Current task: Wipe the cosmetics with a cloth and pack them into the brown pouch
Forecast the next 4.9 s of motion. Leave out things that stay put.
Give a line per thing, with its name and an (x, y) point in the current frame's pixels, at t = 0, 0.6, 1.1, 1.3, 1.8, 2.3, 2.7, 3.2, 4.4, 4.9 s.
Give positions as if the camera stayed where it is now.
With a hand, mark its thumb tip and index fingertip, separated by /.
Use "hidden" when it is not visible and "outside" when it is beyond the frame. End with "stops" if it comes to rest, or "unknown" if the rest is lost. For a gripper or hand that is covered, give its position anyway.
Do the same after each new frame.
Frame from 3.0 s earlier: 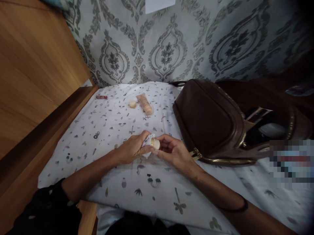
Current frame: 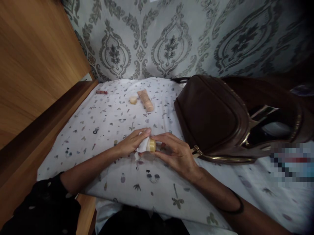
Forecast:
white wiping cloth: (143, 146) (144, 147) (141, 147) (138, 146) (148, 148) (145, 148) (143, 145) (143, 149) (148, 151) (148, 152)
small cream jar with gold lid: (151, 146) (152, 144) (148, 149) (148, 148) (154, 139) (157, 140) (156, 141) (236, 112) (245, 119) (251, 122)
left hand: (154, 128)/(149, 143) (154, 131)/(149, 139) (156, 133)/(142, 144) (153, 130)/(144, 148) (156, 133)/(152, 143) (159, 138)/(148, 147) (157, 137)/(146, 144) (151, 138)/(145, 144) (156, 144)/(147, 151) (158, 145)/(147, 151)
right hand: (150, 150)/(147, 139) (150, 149)/(152, 141) (150, 154)/(147, 145) (149, 154)/(148, 143) (152, 145)/(156, 138) (158, 143)/(157, 138) (157, 143)/(157, 136) (256, 121)/(264, 97) (267, 120)/(252, 121) (268, 117)/(273, 130)

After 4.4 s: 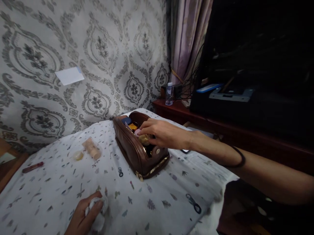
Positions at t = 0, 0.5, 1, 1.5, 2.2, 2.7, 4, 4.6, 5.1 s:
white wiping cloth: (98, 213) (97, 215) (98, 217) (99, 210) (91, 205) hidden hidden (90, 181) (101, 184)
red lip gloss tube: (33, 168) (33, 168) (33, 168) (33, 168) (33, 168) (33, 168) hidden (104, 184) (105, 190)
left hand: (102, 197)/(99, 212) (103, 198)/(99, 213) (101, 200)/(101, 198) (101, 201)/(104, 200) (98, 186)/(94, 201) (60, 171)/(61, 175) unknown
right hand: (144, 139)/(141, 142) (144, 137)/(151, 142) (161, 161)/(156, 164) (156, 157)/(153, 161) (158, 171)/(146, 167) (101, 211)/(98, 221) (97, 215)/(93, 216) (98, 199)/(97, 195) (95, 187)/(97, 187)

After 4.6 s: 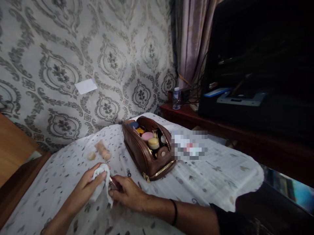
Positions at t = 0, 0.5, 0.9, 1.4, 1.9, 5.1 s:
white wiping cloth: (103, 178) (112, 182) (104, 191) (94, 189) (106, 189) hidden
red lip gloss tube: (113, 183) (114, 189) (114, 195) (110, 194) hidden (110, 174)
left hand: (106, 169)/(107, 166) (111, 182)/(112, 167) (105, 180)/(107, 179) (95, 173)/(101, 170) (109, 183)/(110, 174) unknown
right hand: (109, 194)/(109, 191) (107, 184)/(108, 185) (100, 207)/(106, 204) (100, 208)/(100, 193) (104, 205)/(105, 198) (111, 186)/(108, 170)

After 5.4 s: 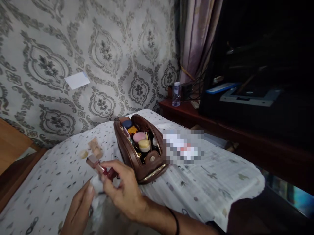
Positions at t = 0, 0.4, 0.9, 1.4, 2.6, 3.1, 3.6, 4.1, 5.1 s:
white wiping cloth: hidden (154, 184) (157, 180) (156, 182) hidden hidden (80, 176) (88, 191) (84, 206)
small cream jar with gold lid: (84, 154) (84, 154) (84, 154) (84, 154) (84, 154) (84, 161) (85, 170) (97, 182) (91, 194)
red lip gloss tube: (100, 168) (161, 138) (160, 145) (155, 150) (153, 146) stops
right hand: (104, 178)/(98, 168) (166, 139)/(163, 134) (154, 137)/(150, 137) (150, 140)/(146, 142) (116, 204)/(117, 213) (86, 202)/(90, 205) (85, 193)/(94, 183) (92, 192)/(98, 176) (86, 205)/(92, 189)

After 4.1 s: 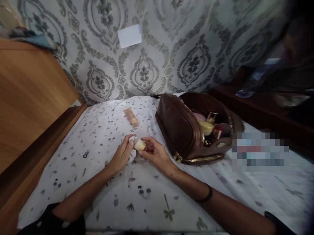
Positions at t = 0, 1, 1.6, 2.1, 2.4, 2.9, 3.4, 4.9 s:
white wiping cloth: (132, 149) (128, 159) (131, 153) (131, 148) (128, 158) (136, 151) (131, 154) (136, 151)
small cream jar with gold lid: (140, 146) (135, 153) (138, 148) (140, 145) (134, 153) (137, 148) (140, 144) (142, 154)
left hand: (133, 140)/(136, 139) (131, 142)/(136, 143) (132, 144)/(134, 147) (132, 146)/(136, 144) (130, 140)/(136, 145) (136, 152)/(141, 148) (132, 146)/(133, 150) (143, 158)/(142, 139)
right hand: (137, 152)/(140, 141) (133, 160)/(136, 149) (136, 154)/(140, 146) (137, 151)/(141, 145) (134, 158)/(135, 151) (137, 150)/(138, 151) (144, 142)/(139, 144) (137, 158)/(138, 148)

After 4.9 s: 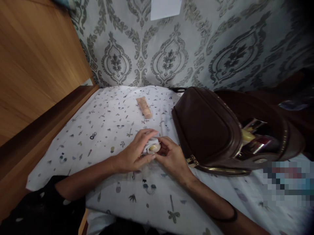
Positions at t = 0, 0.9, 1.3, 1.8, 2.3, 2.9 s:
white wiping cloth: (150, 145) (138, 149) (147, 142) (144, 143) (152, 144) (146, 145)
small cream jar with gold lid: (154, 148) (146, 153) (153, 144) stops
left hand: (156, 154)/(159, 133) (144, 130)/(140, 138) (151, 143)/(154, 139) (145, 138)/(154, 134) (145, 147)/(161, 137) (148, 139)/(154, 136)
right hand: (148, 152)/(150, 141) (144, 159)/(146, 149) (147, 151)/(152, 144) (150, 148)/(150, 140) (159, 138)/(156, 142) (149, 149)/(153, 141)

